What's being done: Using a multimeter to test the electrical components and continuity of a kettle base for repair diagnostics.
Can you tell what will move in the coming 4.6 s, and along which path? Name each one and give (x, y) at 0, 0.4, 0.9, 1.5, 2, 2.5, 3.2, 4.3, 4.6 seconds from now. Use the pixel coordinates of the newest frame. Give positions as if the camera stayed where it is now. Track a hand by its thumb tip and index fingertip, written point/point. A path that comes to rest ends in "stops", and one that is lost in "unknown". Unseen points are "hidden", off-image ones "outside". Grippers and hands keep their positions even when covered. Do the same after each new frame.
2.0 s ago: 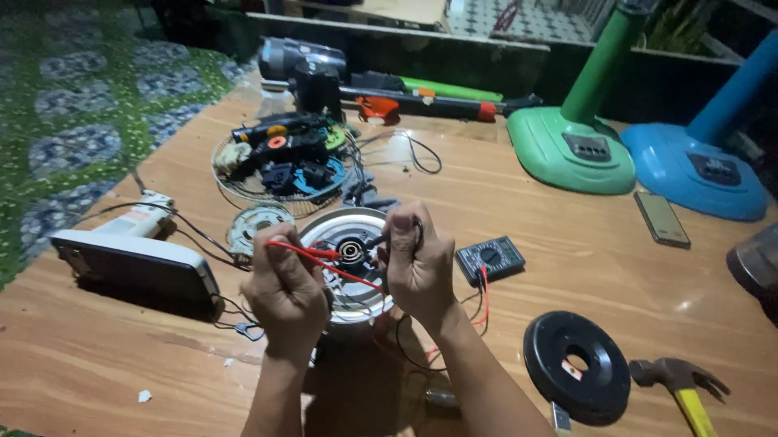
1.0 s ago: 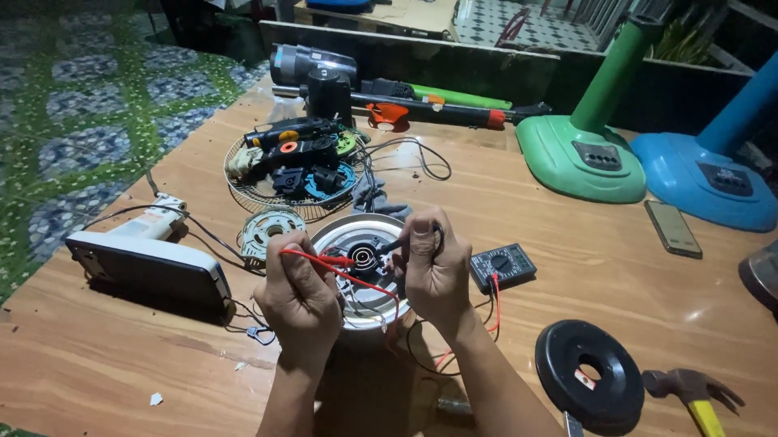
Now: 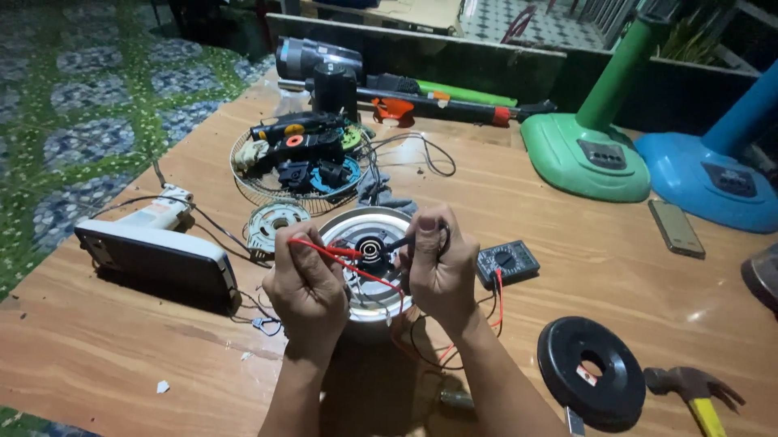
red multimeter probe: (337, 251) (335, 249) (336, 251) (334, 250) (320, 249) (304, 251) (297, 255) (301, 256) (302, 258)
left hand: (297, 240)/(329, 240) (295, 240)/(326, 236) (294, 240)/(322, 235) (289, 242)/(320, 239) (270, 244)/(300, 239) (258, 252)/(287, 234) (243, 229)/(276, 241) (250, 238)/(278, 229) (255, 244)/(278, 228)

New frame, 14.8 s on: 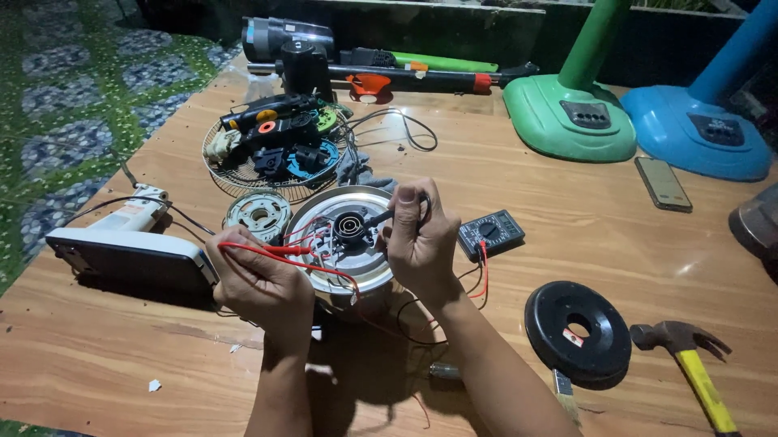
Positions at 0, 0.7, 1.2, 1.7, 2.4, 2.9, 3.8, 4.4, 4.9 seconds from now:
left hand: (226, 236)/(259, 236) (231, 240)/(256, 231) (233, 244)/(258, 235) (232, 242)/(260, 234) (235, 243)/(256, 233) (236, 239)/(257, 226) (235, 242)/(266, 230) (239, 244)/(272, 236) (245, 250)/(276, 242)

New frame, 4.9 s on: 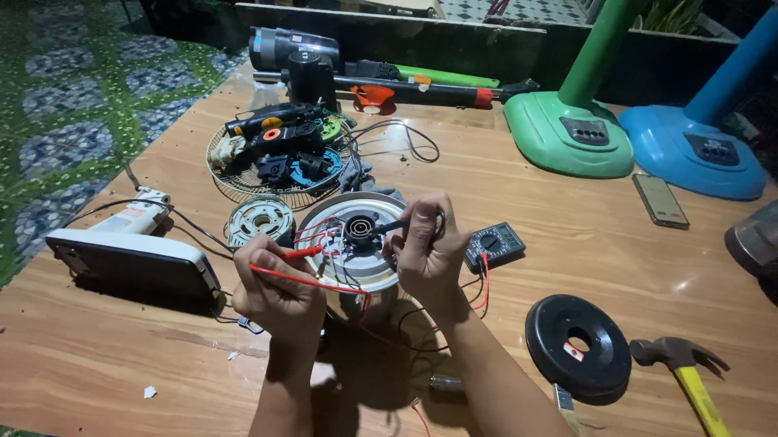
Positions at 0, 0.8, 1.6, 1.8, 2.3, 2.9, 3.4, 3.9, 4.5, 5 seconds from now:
red multimeter probe: (298, 254) (327, 273) (314, 261) (313, 258) (306, 256) (301, 266) (287, 259) (297, 255) stops
left hand: (255, 254)/(284, 247) (281, 269)/(315, 267) (271, 265)/(304, 258) (273, 252)/(305, 253) (264, 254)/(298, 249) (244, 269)/(281, 258) (240, 258)/(273, 248) (256, 253)/(291, 251) (248, 263)/(281, 256) (249, 259)/(281, 249)

